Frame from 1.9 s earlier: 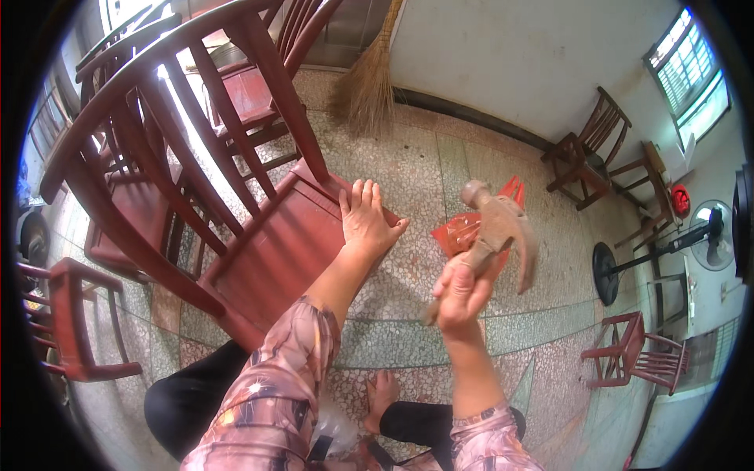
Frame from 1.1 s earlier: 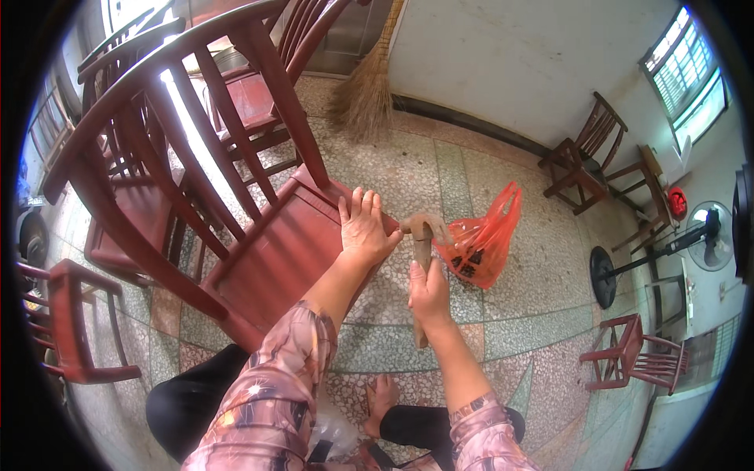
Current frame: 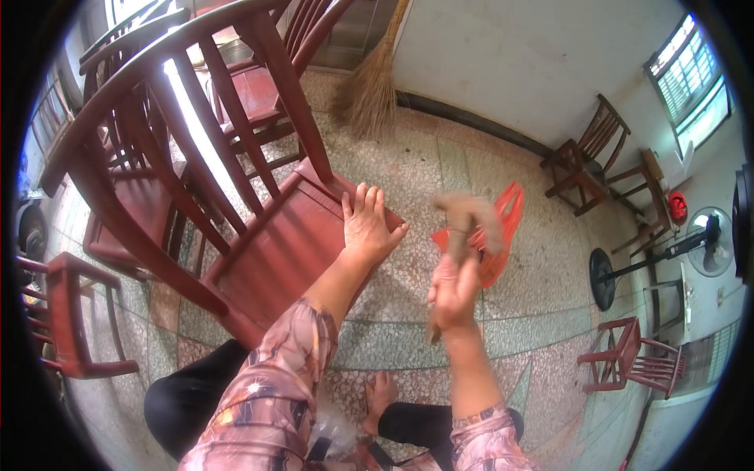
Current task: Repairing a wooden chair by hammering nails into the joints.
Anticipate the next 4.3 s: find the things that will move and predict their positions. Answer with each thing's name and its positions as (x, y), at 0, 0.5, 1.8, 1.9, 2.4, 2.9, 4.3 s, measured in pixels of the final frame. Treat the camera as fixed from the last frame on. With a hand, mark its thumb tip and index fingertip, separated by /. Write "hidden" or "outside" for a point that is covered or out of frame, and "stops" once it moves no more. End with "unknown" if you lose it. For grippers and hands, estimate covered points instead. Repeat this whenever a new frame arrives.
claw hammer with wooden handle: (458, 241) (440, 246) (422, 252) (442, 244) (439, 251) (507, 241) (482, 247)
right hand: (435, 260)/(439, 262) (431, 256)/(433, 260) (416, 260)/(422, 262) (433, 255)/(434, 257) (428, 259)/(427, 265) (495, 264)/(479, 260) (478, 261)/(467, 263)

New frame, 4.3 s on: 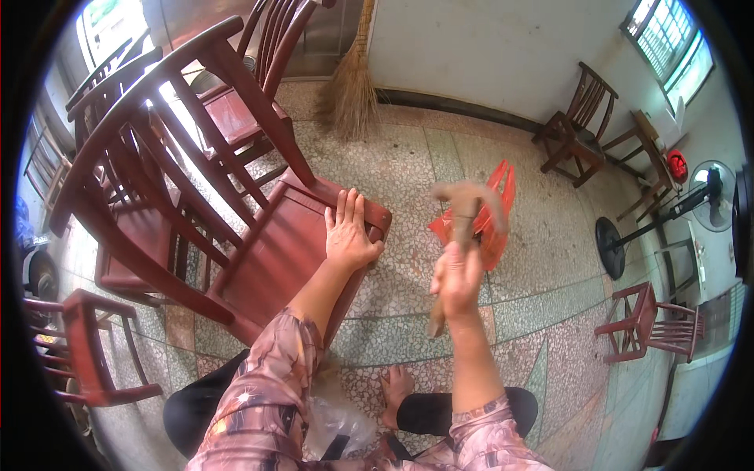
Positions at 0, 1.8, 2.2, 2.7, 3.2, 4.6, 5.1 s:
claw hammer with wooden handle: (461, 230) (403, 236) (411, 229) (419, 220) (432, 219) (462, 220) (500, 286)
right hand: (458, 243)/(449, 247) (397, 250)/(403, 248) (404, 238)/(412, 236) (410, 236)/(414, 238) (417, 232)/(421, 230) (459, 236)/(453, 241) (506, 282)/(490, 296)

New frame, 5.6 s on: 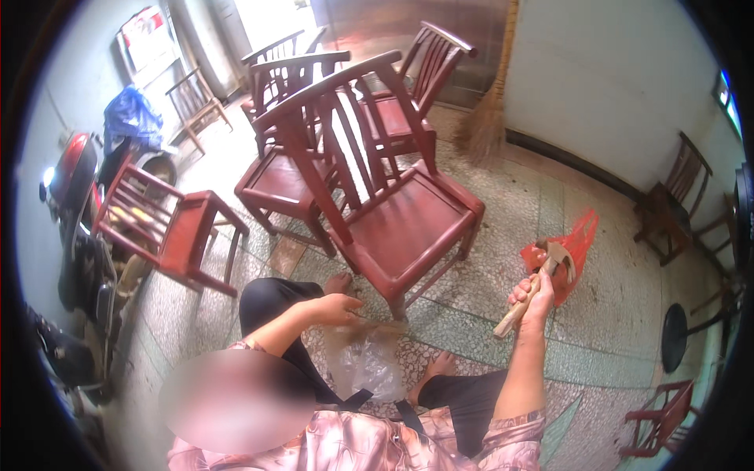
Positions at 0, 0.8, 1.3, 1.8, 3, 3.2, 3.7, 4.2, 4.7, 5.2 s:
claw hammer with wooden handle: (541, 280) (493, 260) (498, 261) (547, 281) (616, 337) (626, 358) outside (488, 369) (490, 359) (477, 352)
red-brown wooden chair: (386, 203) (403, 208) (423, 213) (458, 229) (507, 275) stops
left hand: (353, 320)/(360, 305) (369, 204)/(368, 197) (419, 241)/(423, 220) (486, 287)/(490, 264) (457, 365)/(470, 347) (392, 344)/(396, 339) (363, 378)/(363, 379) (351, 402)/(350, 398) (375, 351)/(376, 350) unknown
right hand: (546, 269)/(535, 278) (485, 254)/(486, 263) (488, 257)/(490, 263) (544, 263)/(542, 271) (609, 327)/(602, 335) (610, 351)/(604, 349) (580, 464)/(579, 465) (458, 378)/(470, 379) (465, 382)/(474, 373) (458, 373)/(465, 369)

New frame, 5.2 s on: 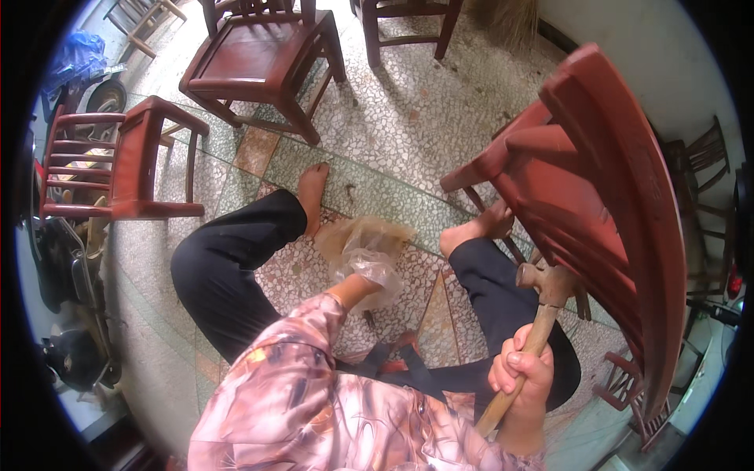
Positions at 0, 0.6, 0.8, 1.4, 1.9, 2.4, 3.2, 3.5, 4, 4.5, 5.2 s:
claw hammer with wooden handle: (541, 327) (515, 320) (513, 324) (508, 320) (509, 323) (495, 334) (413, 333) (488, 315) (489, 280) (493, 263) (513, 232)
small metal nail: hidden hidden hidden hidden hidden (430, 326) (453, 240) (459, 211) (482, 159) (488, 163) (496, 169)
right hand: (517, 355)/(522, 345) (488, 354)/(497, 342) (485, 352)/(494, 341) (479, 349)/(490, 338) (480, 350)/(493, 340) (454, 348)/(468, 339) (423, 348)/(429, 341) (458, 322)/(469, 313) (463, 288)/(474, 287) (471, 270)/(482, 273) (488, 238)/(505, 225)

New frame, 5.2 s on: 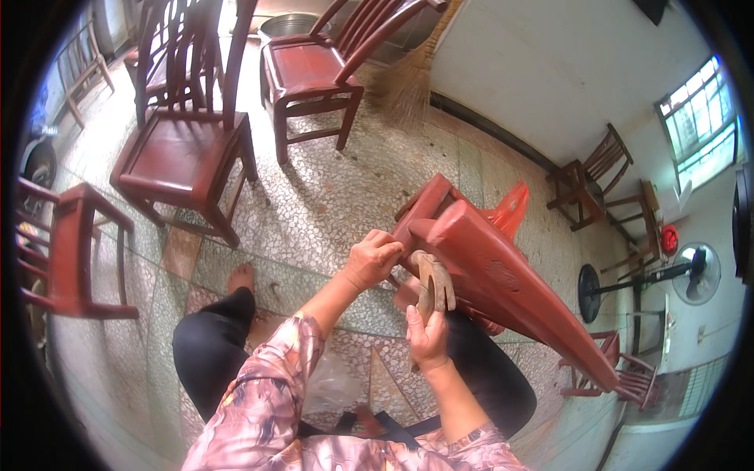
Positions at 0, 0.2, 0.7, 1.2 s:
claw hammer with wooden handle: (428, 299) (425, 293) (429, 296) (421, 285)
right hand: (408, 310)/(419, 295) (407, 307)/(418, 286) (408, 305)/(422, 279) (407, 299)/(423, 278)

